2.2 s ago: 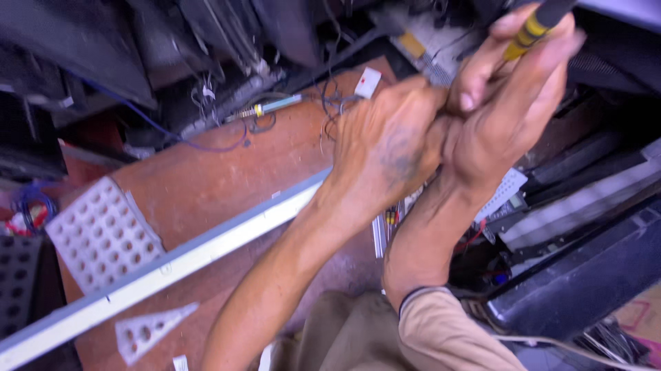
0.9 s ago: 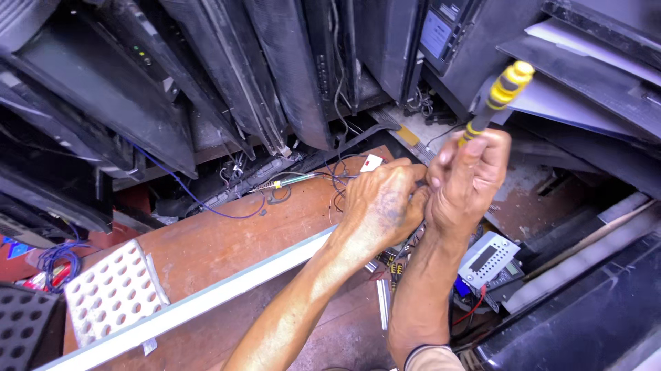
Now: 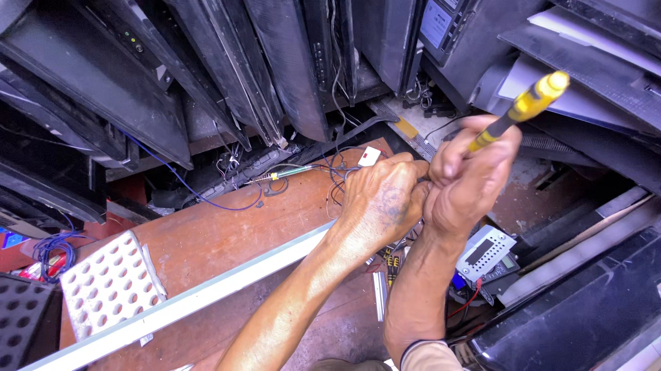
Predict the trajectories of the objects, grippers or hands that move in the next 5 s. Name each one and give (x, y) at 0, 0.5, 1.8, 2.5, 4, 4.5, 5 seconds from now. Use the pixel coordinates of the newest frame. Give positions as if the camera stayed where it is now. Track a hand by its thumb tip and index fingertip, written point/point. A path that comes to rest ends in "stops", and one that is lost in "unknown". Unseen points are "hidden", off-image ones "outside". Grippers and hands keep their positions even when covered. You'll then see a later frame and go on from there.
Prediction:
yellow and black screwdriver: (496, 129) (505, 129) (343, 267) (266, 277) (268, 262) (270, 248) (276, 248)
glossy black TV screen panel: (227, 301) (229, 306) (160, 354) (163, 334) (160, 326) (165, 327) (174, 333)
silver metal TV bezel frame: (219, 288) (220, 289) (149, 329) (152, 294) (148, 290) (151, 283) (160, 301)
left hand: (422, 191)/(431, 177) (425, 196)/(431, 180) (377, 223)/(383, 209) (297, 260)/(290, 240) (324, 335)/(310, 307) (318, 339)/(301, 316) (323, 339)/(294, 312)
right hand: (512, 155)/(466, 131) (511, 151)/(453, 157) (366, 240)/(341, 223) (282, 270)/(281, 229) (276, 248)/(274, 223) (270, 237)/(273, 216) (270, 249)/(287, 230)

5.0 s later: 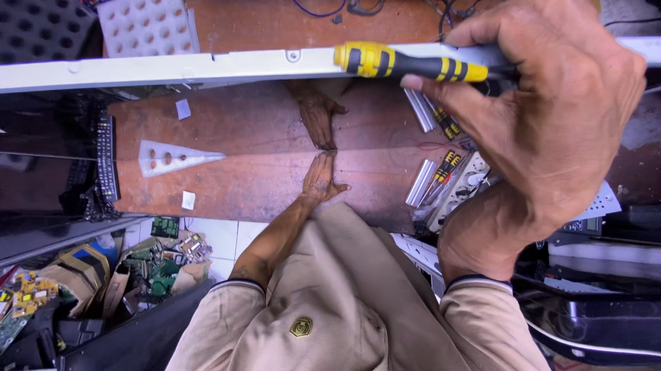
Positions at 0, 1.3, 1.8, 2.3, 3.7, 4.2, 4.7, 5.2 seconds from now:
yellow and black screwdriver: (421, 66) (408, 84) hidden hidden hidden hidden hidden outside
glossy black TV screen panel: (248, 118) (264, 93) (102, 125) outside outside outside outside outside
silver metal TV bezel frame: (238, 65) (254, 53) (77, 69) outside outside outside outside outside
left hand: (353, 187)/(337, 151) (410, 173)/(416, 170) (90, 193)/(49, 149) outside outside outside outside outside
right hand: (409, 64)/(461, 43) (460, 62)/(454, 22) unknown

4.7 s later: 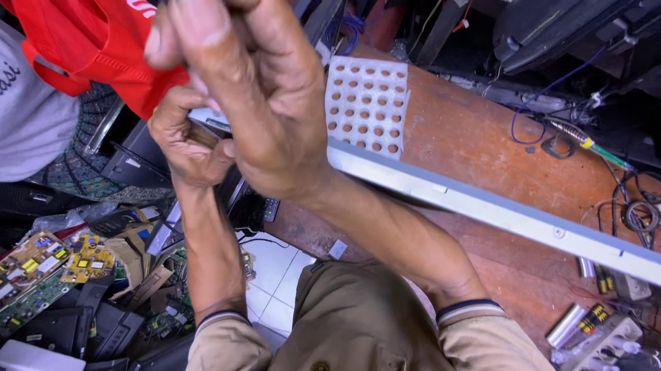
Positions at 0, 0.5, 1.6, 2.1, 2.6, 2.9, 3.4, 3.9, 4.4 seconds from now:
yellow and black screwdriver: hidden (185, 1) (226, 43) hidden hidden hidden outside outside (95, 28)
glossy black TV screen panel: (429, 214) (433, 219) (403, 200) (406, 203) (406, 205) (405, 202) (420, 206) (417, 212) (415, 211)
silver metal TV bezel frame: (439, 190) (454, 200) (438, 184) (440, 186) (442, 186) (440, 183) (445, 189) (437, 194) (437, 195)
left hand: (232, 154)/(217, 115) (255, 159)/(237, 141) (271, 145)/(246, 120) (270, 135)/(245, 128) (269, 135)/(246, 124) (272, 141)/(245, 126) (229, 133)/(233, 136) (217, 134)/(231, 133) (178, 108)/(211, 114)
right hand: (205, 34)/(178, 30) (215, 32)/(196, 19) (252, 24)/(239, 27) (221, 47)/(230, 19) (241, 48)/(252, 5) (225, 45)/(226, 8) (175, 44)/outside (132, 52)/outside (126, 71)/(109, 46)

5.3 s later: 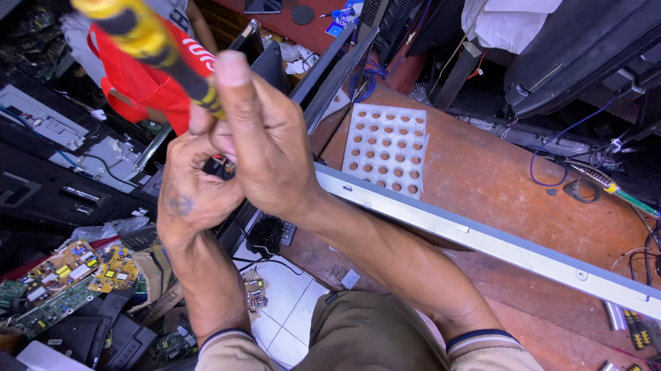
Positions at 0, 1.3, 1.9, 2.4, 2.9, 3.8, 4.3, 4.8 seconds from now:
yellow and black screwdriver: (188, 78) (436, 148) (528, 185) (476, 161) (468, 166) (459, 162) (450, 168) (447, 164)
glossy black TV screen panel: (423, 237) (331, 203) (384, 226) (389, 230) (382, 233) (390, 226) (395, 225) (396, 225)
silver metal TV bezel frame: (439, 223) (438, 219) (516, 250) (505, 245) (500, 248) (508, 240) (511, 238) (508, 234)
left hand: (254, 165)/(236, 173) (278, 161)/(280, 152) (275, 154)/(272, 148) (265, 149)/(268, 148) (275, 154)/(269, 151) (280, 152)/(269, 143) (277, 154)/(275, 145) (276, 149)/(269, 142)
right hand: (235, 85)/(206, 125) (422, 130)/(366, 196) (513, 164)/(448, 225) (484, 137)/(424, 207) (470, 141)/(433, 195) (465, 134)/(439, 168) (462, 132)/(414, 192) (459, 129)/(416, 185)

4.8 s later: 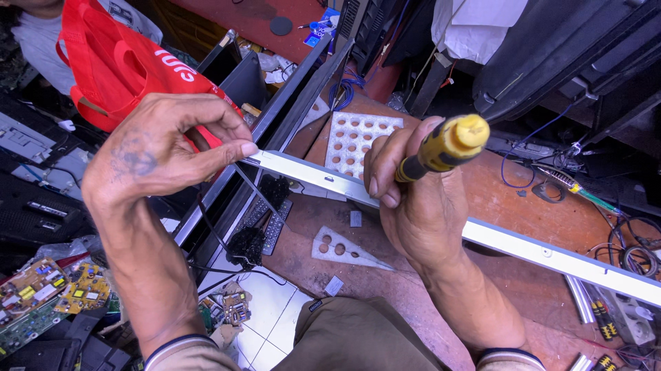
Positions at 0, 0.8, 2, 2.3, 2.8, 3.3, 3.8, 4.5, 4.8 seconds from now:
yellow and black screwdriver: (416, 165) (425, 151) (444, 204) (431, 239) (378, 254) outside outside outside outside
glossy black TV screen panel: (372, 227) (368, 232) (511, 281) (517, 300) (525, 319) (589, 310) (605, 292) (658, 316) outside
silver metal TV bezel frame: (475, 231) (476, 232) (522, 231) (521, 246) (538, 267) (583, 263) (630, 248) outside outside
left hand: (252, 155)/(246, 147) (296, 163)/(291, 154) (385, 192)/(399, 192) (383, 210)/(380, 215) (388, 232)/(384, 232) (546, 293)/(524, 225) (587, 264)/(550, 229) (653, 308)/(632, 260) (654, 321)/(644, 275)
right hand: (426, 132)/(389, 186) (434, 126)/(390, 184) (383, 210)/(394, 201) (383, 226)/(390, 216) (393, 240)/(395, 231) (496, 322)/(510, 316) outside outside outside

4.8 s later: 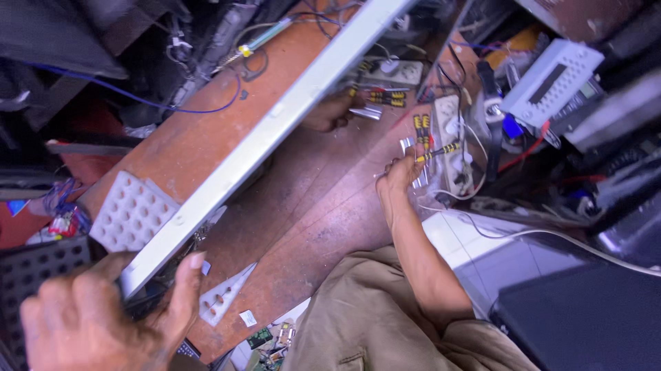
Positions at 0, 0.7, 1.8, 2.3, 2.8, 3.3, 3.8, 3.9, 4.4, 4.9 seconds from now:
yellow and black screwdriver: (436, 154) (161, 291) (159, 290) (234, 216) (229, 264) (222, 323) outside (192, 366) (302, 212) (250, 290)
glossy black TV screen panel: (243, 206) (148, 336) outside outside outside outside outside outside outside outside
silver metal TV bezel frame: (207, 198) (113, 291) outside (84, 345) outside outside outside (124, 370) (187, 274) (198, 328)
left hand: (198, 257)/(123, 270) (98, 342)/(69, 326) outside outside outside outside outside outside outside outside
right hand: (411, 155)/(416, 151) (191, 277)/(156, 255) (170, 295)/(137, 265) (240, 210)/(219, 195) unknown

